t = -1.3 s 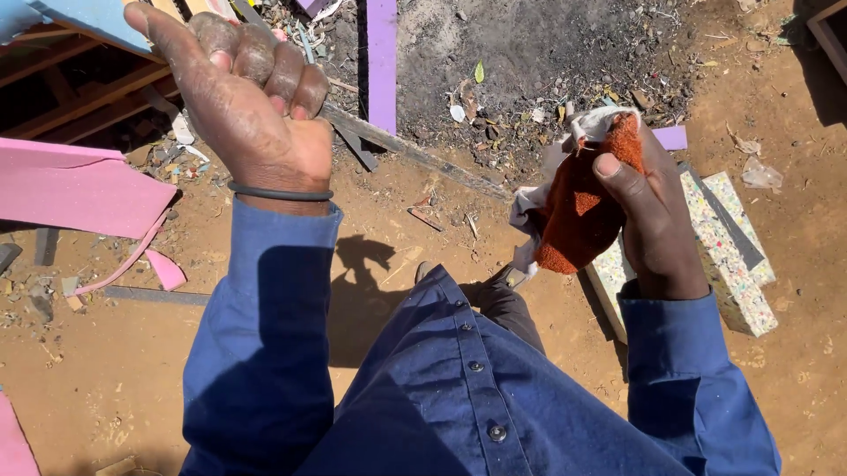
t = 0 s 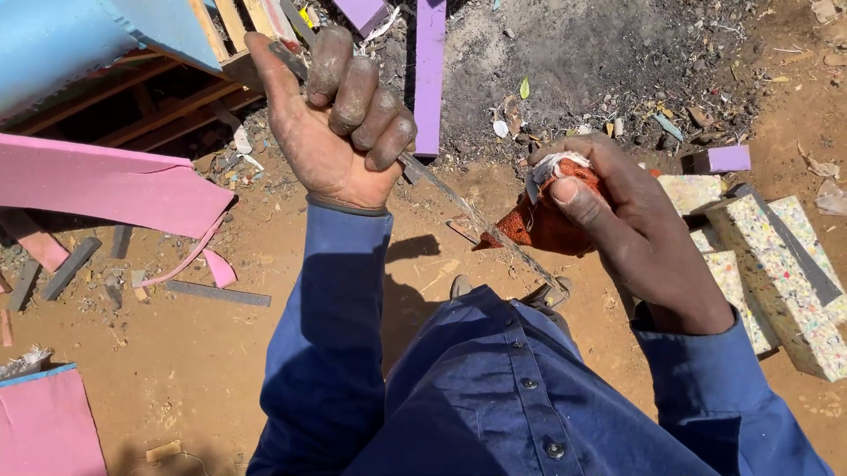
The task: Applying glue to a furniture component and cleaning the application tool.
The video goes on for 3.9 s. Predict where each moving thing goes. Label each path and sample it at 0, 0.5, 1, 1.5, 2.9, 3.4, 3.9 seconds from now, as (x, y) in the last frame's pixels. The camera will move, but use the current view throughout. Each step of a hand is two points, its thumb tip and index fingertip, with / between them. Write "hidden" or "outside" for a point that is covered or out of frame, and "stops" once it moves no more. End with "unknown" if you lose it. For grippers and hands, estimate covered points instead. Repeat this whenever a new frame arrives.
thin metal blade glue spreader: (423, 172) (440, 174) (466, 179) (497, 148) (495, 168) (494, 161) hidden
orange and white rag: (545, 212) (470, 202) (491, 243) (663, 167) (531, 213) (548, 204) (542, 184)
left hand: (252, 44)/(324, 100) (291, 44)/(358, 100) (358, 45)/(405, 86) (547, 168)/(536, 136) (539, 171)/(528, 185) (514, 148)/(518, 168) (483, 113)/(482, 136)
right hand: (563, 180)/(546, 184) (457, 231)/(473, 170) (490, 199)/(507, 213) (779, 86)/(719, 96) (580, 169)/(575, 171) (601, 158)/(585, 157) (618, 168)/(600, 170)

